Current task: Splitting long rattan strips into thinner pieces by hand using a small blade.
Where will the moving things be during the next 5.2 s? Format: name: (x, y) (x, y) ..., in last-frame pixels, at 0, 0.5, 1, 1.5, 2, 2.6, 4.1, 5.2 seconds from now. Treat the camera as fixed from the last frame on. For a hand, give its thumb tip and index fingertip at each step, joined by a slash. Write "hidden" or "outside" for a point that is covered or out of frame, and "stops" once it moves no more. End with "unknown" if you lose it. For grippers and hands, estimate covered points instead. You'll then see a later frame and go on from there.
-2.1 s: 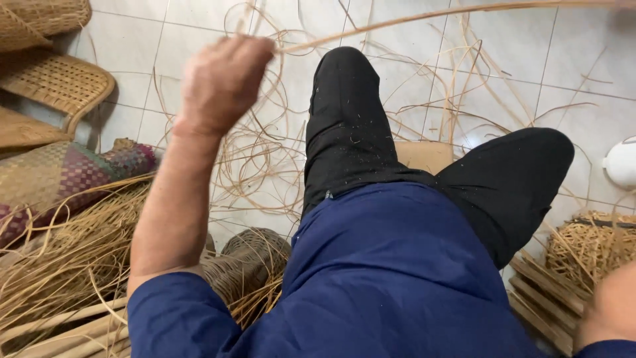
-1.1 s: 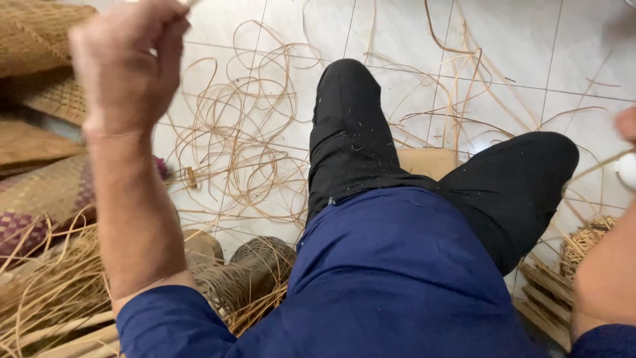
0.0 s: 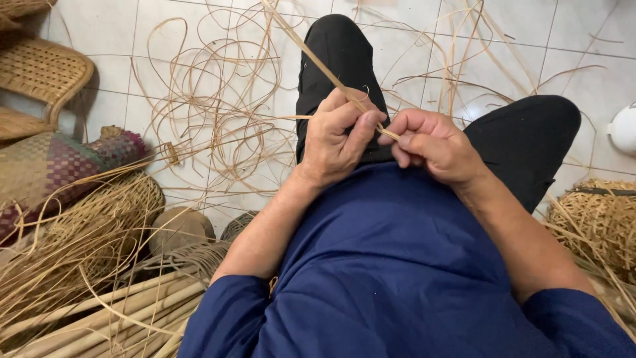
long tan rattan strip: (382, 129) (384, 133) (374, 138) (378, 141) (380, 141) (373, 148) (394, 139) (391, 134)
left hand: (376, 114)/(387, 118) (391, 140)/(392, 131) (378, 138)/(374, 142) (382, 145)/(367, 146) (386, 139)/(375, 144) (375, 153)/(358, 158) (391, 137)/(375, 140) (341, 138)/(346, 139)
right hand: (402, 142)/(386, 141) (391, 132)/(391, 150) (384, 146)/(381, 154) (379, 144)/(394, 148) (383, 142)/(386, 143) (375, 151)/(383, 152) (401, 146)/(401, 135) (474, 140)/(476, 133)

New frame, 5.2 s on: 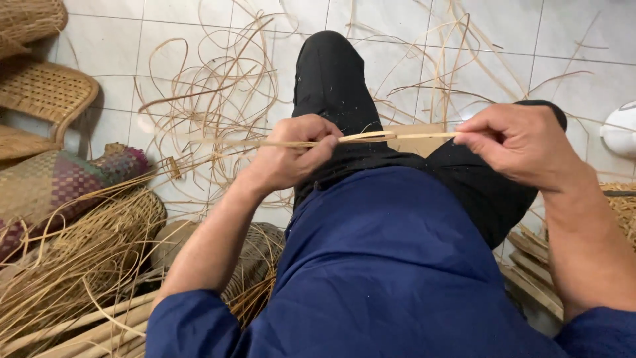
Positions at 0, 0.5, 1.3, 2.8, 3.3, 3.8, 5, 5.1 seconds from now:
long tan rattan strip: (383, 136) (393, 131) (386, 160) stops
left hand: (334, 141)/(339, 143) (383, 141)/(365, 140) (394, 160)/(369, 169) (391, 162)/(372, 167) (390, 166)/(370, 170) (385, 169)/(369, 176) (390, 161)/(369, 170) (388, 163)/(368, 171)
right hand: (464, 140)/(466, 132) (408, 139)/(413, 145) (396, 162)/(390, 172) (400, 158)/(392, 167) (388, 160)/(393, 165) (386, 163)/(395, 168) (396, 164)/(387, 170) (395, 165)/(388, 170)

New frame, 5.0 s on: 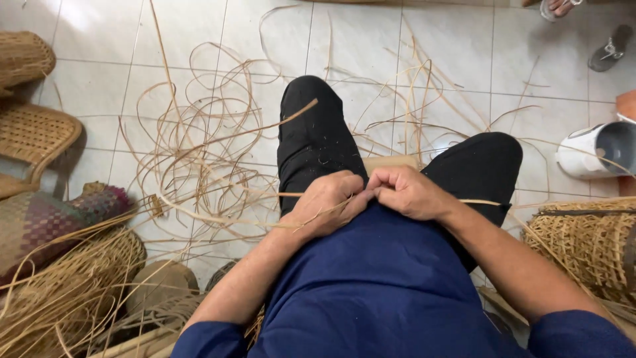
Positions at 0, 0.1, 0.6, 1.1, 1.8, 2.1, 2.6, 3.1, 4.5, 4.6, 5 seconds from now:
right hand: (377, 195)/(369, 201) (376, 196)/(370, 201) (372, 194)/(369, 200) (372, 194)/(372, 201) (373, 189)/(366, 196) (369, 196)/(373, 198) (366, 191)/(368, 196) (366, 189)/(362, 196) (374, 190)/(380, 202) (371, 190)/(377, 202) (370, 187)/(366, 200)

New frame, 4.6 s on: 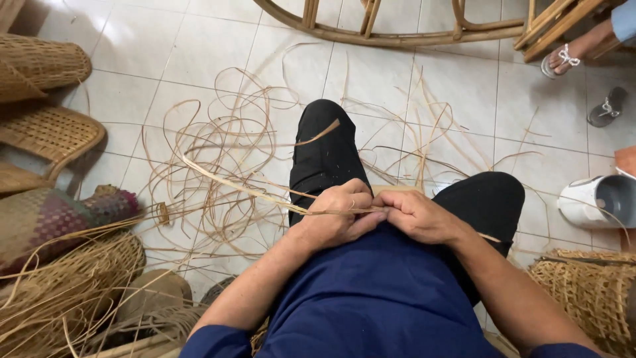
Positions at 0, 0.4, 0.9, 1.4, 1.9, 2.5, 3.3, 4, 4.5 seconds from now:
right hand: (380, 210)/(385, 222) (379, 207)/(374, 219) (375, 212)/(382, 222) (377, 208)/(371, 221) (377, 213)/(368, 220) (378, 212)/(368, 220) (377, 207)/(369, 215) (375, 209)/(374, 218) (372, 205)/(370, 212)

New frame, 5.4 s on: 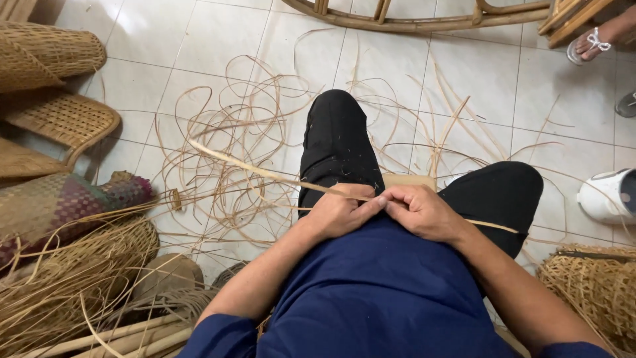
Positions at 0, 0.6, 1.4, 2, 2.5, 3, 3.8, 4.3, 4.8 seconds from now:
long tan rattan strip: (382, 199) (379, 208) (383, 169) (387, 181) (383, 183) (383, 182) (383, 187) (383, 181) (374, 186)
left hand: (382, 201)/(365, 211) (377, 203)/(372, 215) (355, 172)/(348, 180) (395, 180)/(377, 195) (353, 172)/(352, 184) (379, 194)/(364, 196) (369, 182)/(363, 198) (363, 181)/(348, 190) (380, 189)/(366, 188)
right hand: (382, 204)/(383, 213) (383, 213)/(382, 215) (419, 178)/(416, 174) (389, 189)/(405, 191) (405, 191)/(407, 198) (395, 186)/(406, 193) (397, 192)/(398, 192) (396, 190)/(399, 183) (374, 187)/(389, 185)

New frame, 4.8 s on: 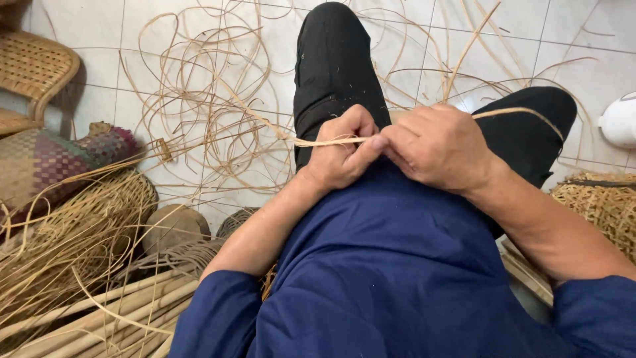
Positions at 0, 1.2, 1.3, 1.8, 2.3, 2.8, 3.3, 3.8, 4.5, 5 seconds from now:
left hand: (385, 141)/(367, 141) (392, 142)/(361, 137) (390, 137)/(365, 144) (354, 126)/(351, 141) (364, 130)/(342, 140) (393, 148)/(359, 141) (381, 145)/(374, 156) (322, 126)/(323, 135) (388, 139)/(365, 152) (307, 127)/(298, 144)
right hand: (378, 139)/(394, 135) (389, 135)/(403, 139) (385, 141)/(399, 142) (397, 143)/(397, 147) (402, 149)/(403, 118) (387, 134)/(407, 141) (383, 148)/(391, 154) (418, 138)/(418, 138) (385, 146)/(395, 149) (427, 140)/(428, 142)

